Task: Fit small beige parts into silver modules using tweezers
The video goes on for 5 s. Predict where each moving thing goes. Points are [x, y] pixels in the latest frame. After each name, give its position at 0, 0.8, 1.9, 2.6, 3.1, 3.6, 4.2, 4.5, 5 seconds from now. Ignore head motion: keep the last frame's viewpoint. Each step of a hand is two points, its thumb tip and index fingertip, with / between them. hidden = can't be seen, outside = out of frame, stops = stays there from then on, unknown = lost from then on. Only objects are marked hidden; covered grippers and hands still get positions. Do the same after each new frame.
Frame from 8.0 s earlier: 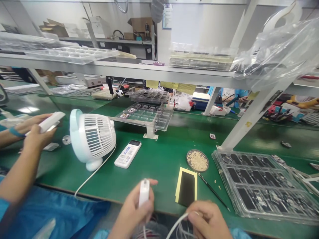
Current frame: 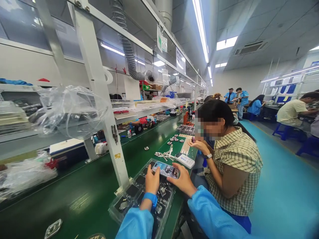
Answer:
white power bank: [185, 160] [184, 157] [178, 193] [196, 189] [183, 165] [184, 165] [184, 165] [184, 165] [182, 164]
left hand: [158, 166]/[152, 164] [162, 171]/[155, 162] [164, 186]/[164, 177] [182, 184]/[181, 184] [180, 175]/[181, 176] [178, 173]/[175, 167] [169, 179]/[157, 164] [170, 179]/[158, 162] [167, 179]/[157, 165]
right hand: [169, 179]/[173, 165] [183, 160]/[185, 154] [182, 190]/[174, 185] [197, 187]/[193, 182] [183, 163]/[183, 162] [182, 174]/[181, 176] [177, 174]/[180, 178] [176, 173]/[180, 178] [181, 168]/[182, 167]

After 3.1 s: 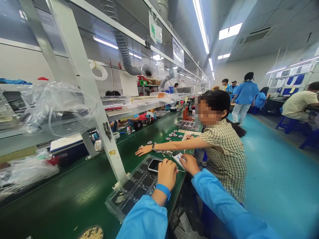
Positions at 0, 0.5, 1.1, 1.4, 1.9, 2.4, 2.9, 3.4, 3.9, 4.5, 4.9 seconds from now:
smartphone in a light case: [156, 165] [163, 165] [162, 167] [162, 168] [161, 168] [160, 167] [156, 167] [177, 157] [175, 155] [155, 114] [128, 96]
white power bank: [180, 161] [181, 160] [181, 160] [181, 160] [179, 159] [178, 158] [182, 160] [179, 163] [176, 160] [156, 121] [128, 102]
left hand: [176, 170]/[176, 171] [174, 169]/[171, 163] [165, 174]/[154, 160] [166, 174]/[155, 158] [164, 174]/[154, 160] [155, 173]/[151, 160] [149, 170]/[146, 161] [149, 171]/[146, 162] [149, 171]/[146, 162] [150, 173]/[146, 163] [150, 176]/[147, 165]
right hand: [180, 159]/[180, 157] [178, 169]/[177, 171] [174, 169]/[177, 173] [173, 168]/[177, 173] [178, 163]/[179, 162] [174, 160]/[175, 155] [161, 177]/[160, 160] [179, 159]/[183, 151] [178, 160]/[179, 152] [161, 127]/[161, 110] [132, 103]/[131, 95]

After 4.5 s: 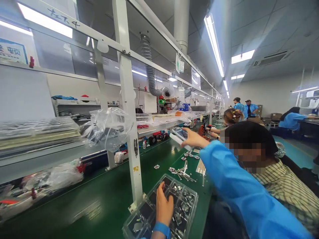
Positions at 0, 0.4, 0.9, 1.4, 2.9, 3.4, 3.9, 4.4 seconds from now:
smartphone in a light case: [179, 133] [154, 115] [148, 116] [149, 116] hidden hidden hidden hidden
white power bank: [178, 139] [153, 120] [147, 122] [149, 121] hidden hidden hidden hidden
left hand: [168, 197]/[164, 184] [168, 201]/[164, 186] [169, 203]/[164, 186] [168, 200]/[165, 185] outside unknown
right hand: [182, 146]/[182, 129] [156, 120]/[156, 113] [150, 119]/[151, 115] [152, 117]/[155, 113] outside outside outside outside

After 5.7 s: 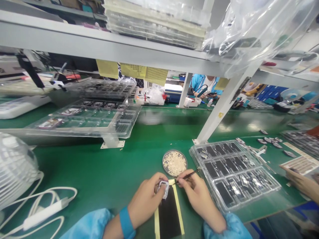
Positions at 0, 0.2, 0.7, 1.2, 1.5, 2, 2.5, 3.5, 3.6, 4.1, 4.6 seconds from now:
black tweezers: [186, 177] [193, 180] [187, 190] [189, 187] [219, 193] [240, 183] [206, 187] [179, 179] stops
silver module with purple rim: [163, 189] [163, 189] [162, 187] [163, 187] [162, 188] [159, 185] [161, 191] [164, 183] stops
small screen panel with flex cable: hidden hidden hidden hidden [219, 189] [233, 186] [198, 186] [166, 181] stops
left hand: [166, 184]/[168, 185] [166, 183]/[167, 184] [167, 183]/[166, 181] [168, 181]/[167, 180] [167, 180]/[167, 178] [166, 184]/[161, 174] [166, 179]/[163, 184] [166, 189]/[166, 175] stops
right hand: [181, 178]/[180, 179] [184, 181]/[184, 182] [178, 189]/[177, 189] [178, 187]/[178, 186] [217, 187]/[208, 199] [236, 188]/[233, 178] [196, 189]/[200, 191] [169, 180]/[172, 193] [169, 180]/[173, 193] [166, 183]/[168, 179] [167, 183]/[169, 179]

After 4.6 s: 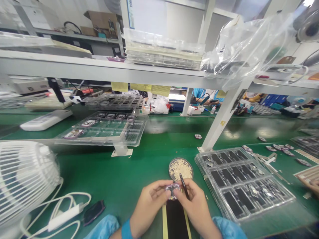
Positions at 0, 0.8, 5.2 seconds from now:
silver module with purple rim: [172, 190] [171, 193] [152, 145]
silver module with dark face: [94, 212] [94, 212] [138, 171]
left hand: [173, 191]/[174, 183] [174, 194]/[176, 193] [138, 177]/[140, 168]
right hand: [175, 189]/[176, 186] [174, 190]/[175, 195] [189, 188]/[187, 189]

